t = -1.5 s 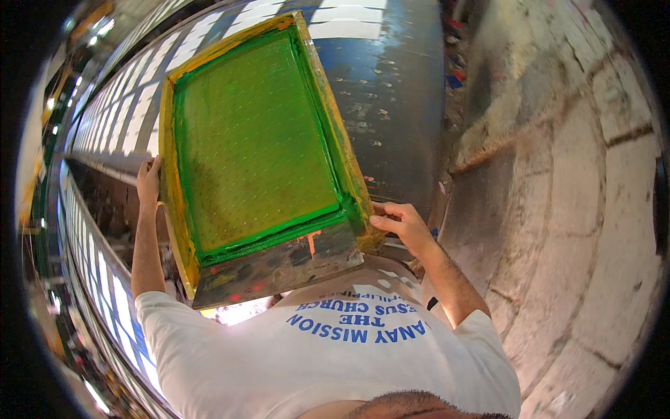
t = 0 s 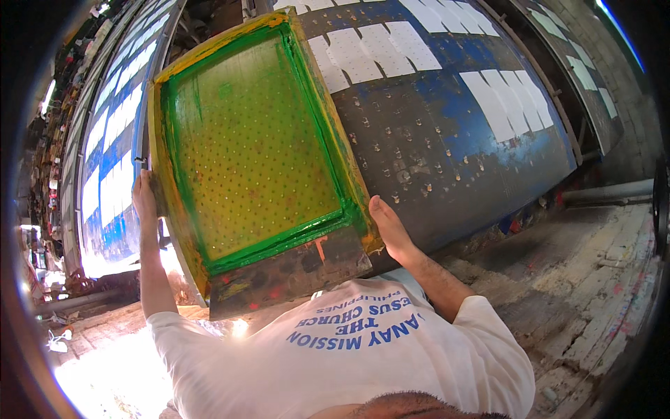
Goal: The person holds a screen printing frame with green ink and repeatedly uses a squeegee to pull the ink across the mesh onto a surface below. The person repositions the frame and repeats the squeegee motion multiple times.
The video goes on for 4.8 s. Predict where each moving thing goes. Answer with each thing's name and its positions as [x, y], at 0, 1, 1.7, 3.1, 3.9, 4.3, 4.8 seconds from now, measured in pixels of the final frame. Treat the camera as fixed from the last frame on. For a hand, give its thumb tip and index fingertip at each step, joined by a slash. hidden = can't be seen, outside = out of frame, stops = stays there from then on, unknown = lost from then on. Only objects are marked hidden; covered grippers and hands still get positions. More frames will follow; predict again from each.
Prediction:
yellow screen printing frame with green mesh: [251, 152] [390, 100] [471, 98] [536, 102] [539, 135] [536, 158] [532, 137]
paint-stained wooden squeegee: [288, 272] [411, 223] [483, 205] [555, 183] [566, 176] [563, 172] [553, 137]
left hand: [142, 169]/[150, 172] [242, 91]/[244, 100] [348, 53]/[336, 67] [477, 84]/[459, 91] [532, 254]/[513, 256] [531, 279]/[516, 282] [535, 255]/[521, 258]
right hand: [375, 194]/[360, 208] [481, 162]/[470, 177] [534, 157]/[522, 173] [577, 137]/[570, 148] [563, 110]/[558, 122] [554, 109]/[547, 116] [537, 78]/[526, 83]

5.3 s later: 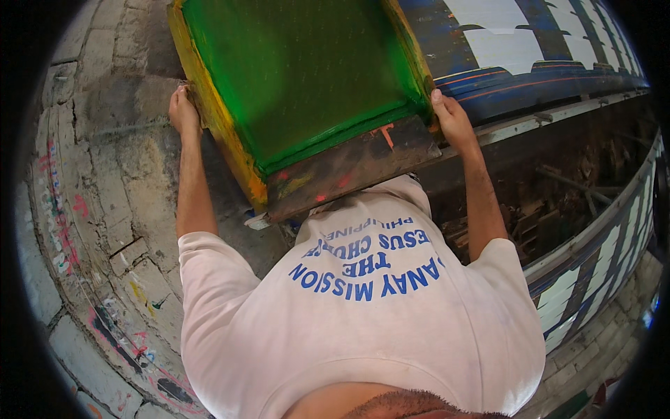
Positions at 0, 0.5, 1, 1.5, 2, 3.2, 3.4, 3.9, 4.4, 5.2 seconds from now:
yellow screen printing frame with green mesh: [301, 68] [315, 71] [328, 77] [321, 77] [314, 79] [292, 65] [291, 68] [308, 75] [292, 51] [292, 44]
paint-stained wooden squeegee: [351, 168] [355, 164] [341, 164] [335, 151] [344, 148] outside outside [296, 49] [335, 135] [342, 159]
left hand: [181, 87]/[188, 85] [202, 80]/[199, 85] [213, 74]/[211, 80] [215, 66]/[211, 73] [212, 66]/[211, 73] [198, 88]/[203, 95] [197, 88]/[201, 95] [198, 80]/[203, 85] [207, 71]/[208, 76] [203, 81]/[201, 87]
right hand: [434, 88]/[430, 100] [438, 100]/[444, 89] [369, 174]/[344, 160] [380, 145]/[347, 131] [377, 151]/[346, 132] outside outside [312, 43]/[303, 40] [352, 136]/[332, 126] [398, 117]/[393, 93]

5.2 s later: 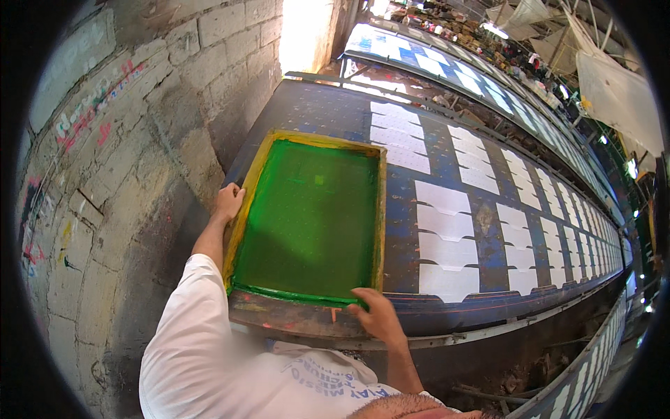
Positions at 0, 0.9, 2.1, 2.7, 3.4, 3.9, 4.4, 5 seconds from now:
yellow screen printing frame with green mesh: [311, 218] [317, 225] [444, 247] [430, 263] [438, 271] [435, 258] [432, 254] [431, 261]
paint-stained wooden squeegee: [298, 316] [291, 322] [440, 329] [447, 324] [446, 319] [442, 240] [436, 176] [436, 187]
left hand: [243, 189]/[238, 190] [233, 190]/[228, 192] [376, 210]/[364, 208] [383, 211]/[370, 209] [393, 210]/[382, 211] [386, 212]/[373, 211] [382, 212]/[371, 217] [378, 211]/[368, 216]
right hand: [351, 309]/[355, 293] [370, 303]/[378, 290] [485, 302]/[489, 290] [469, 333]/[467, 315] [462, 326]/[455, 311] [453, 247]/[448, 237] [439, 179]/[441, 174] [441, 191]/[442, 185]

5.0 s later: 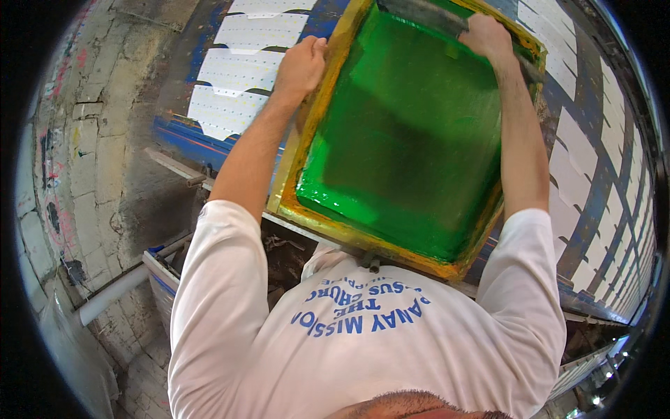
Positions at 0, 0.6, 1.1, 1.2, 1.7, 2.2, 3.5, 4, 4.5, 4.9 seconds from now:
yellow screen printing frame with green mesh: [408, 131] [410, 122] [420, 126] [421, 120] [429, 125] [431, 115] [552, 209] [527, 197] [535, 216] [542, 210]
paint-stained wooden squeegee: [459, 29] [401, 202] [387, 209] [381, 216] [380, 237] [377, 239] [513, 293] [515, 293] [509, 289] [513, 282]
left hand: [322, 40]/[319, 47] [345, 41]/[336, 41] [342, 42]/[330, 33] [338, 41]/[326, 33] [320, 40]/[309, 37] [314, 42]/[304, 39] [514, 129]/[499, 113] [510, 129]/[495, 110] [523, 135]/[510, 124] [526, 138]/[510, 121]
right hand: [465, 36]/[473, 31] [413, 217]/[407, 193] [405, 234]/[396, 211] [390, 237]/[388, 220] [465, 239]/[485, 221] [463, 231]/[484, 213] [552, 276]/[564, 262] [543, 294]/[555, 281] [515, 310]/[520, 298] [520, 297]/[523, 282]

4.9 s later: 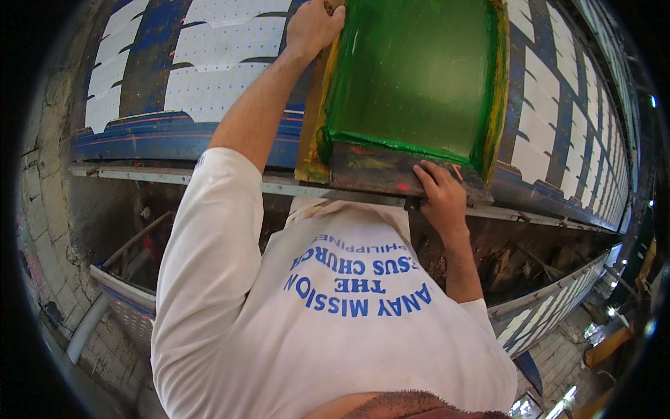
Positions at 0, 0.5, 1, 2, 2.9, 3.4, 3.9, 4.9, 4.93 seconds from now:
yellow screen printing frame with green mesh: [414, 79] [414, 70] [407, 73] [409, 94] [406, 95] [385, 80] [418, 79] [511, 123] [517, 125]
paint-stained wooden squeegee: [408, 174] [425, 53] outside [422, 103] [405, 176] [403, 184] [402, 188] [504, 208] [508, 209]
left hand: [341, 8]/[324, 4] outside/[316, 9] [315, 4]/[306, 13] outside/[310, 4] [331, 8]/[307, 3] [308, 8]/[282, 0] [305, 10]/[280, 4] [442, 33]/[418, 16] [457, 42]/[434, 25]
right hand: [430, 192]/[420, 167] [442, 67]/[435, 51] outside [439, 112]/[432, 100] [422, 192]/[413, 169] [487, 163]/[494, 150] [470, 162]/[480, 150] [536, 186]/[540, 173] [540, 187]/[543, 175]

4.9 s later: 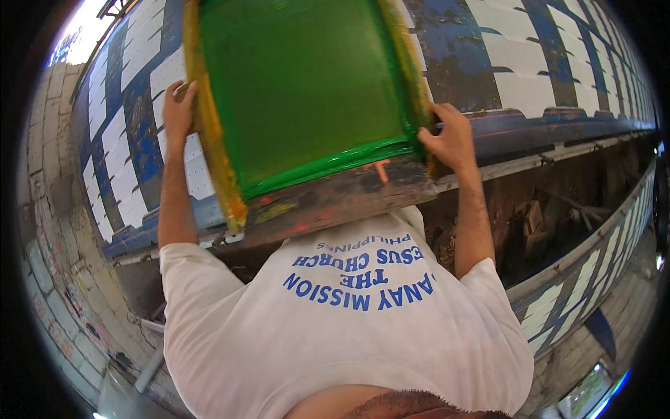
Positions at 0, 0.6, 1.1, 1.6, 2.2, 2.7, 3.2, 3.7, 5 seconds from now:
yellow screen printing frame with green mesh: [306, 84] [364, 84] [356, 91] [360, 97] [357, 83] [343, 69] [344, 67] [341, 69] [360, 89]
paint-stained wooden squeegee: [339, 198] [391, 183] [391, 180] [384, 175] [384, 147] [334, 3] outside outside [378, 148]
left hand: [193, 84]/[182, 85] [229, 61]/[214, 64] [231, 61]/[213, 64] [225, 56]/[227, 60] [236, 53]/[239, 57] [236, 60]/[238, 66] [231, 66]/[232, 73] [231, 68]/[232, 74] [245, 53]/[235, 60]
right hand: [424, 129]/[426, 107] [467, 123]/[471, 101] [453, 119]/[462, 98] [415, 192]/[395, 176] [404, 156]/[388, 137] [356, 1]/outside outside outside [405, 154]/[390, 142]

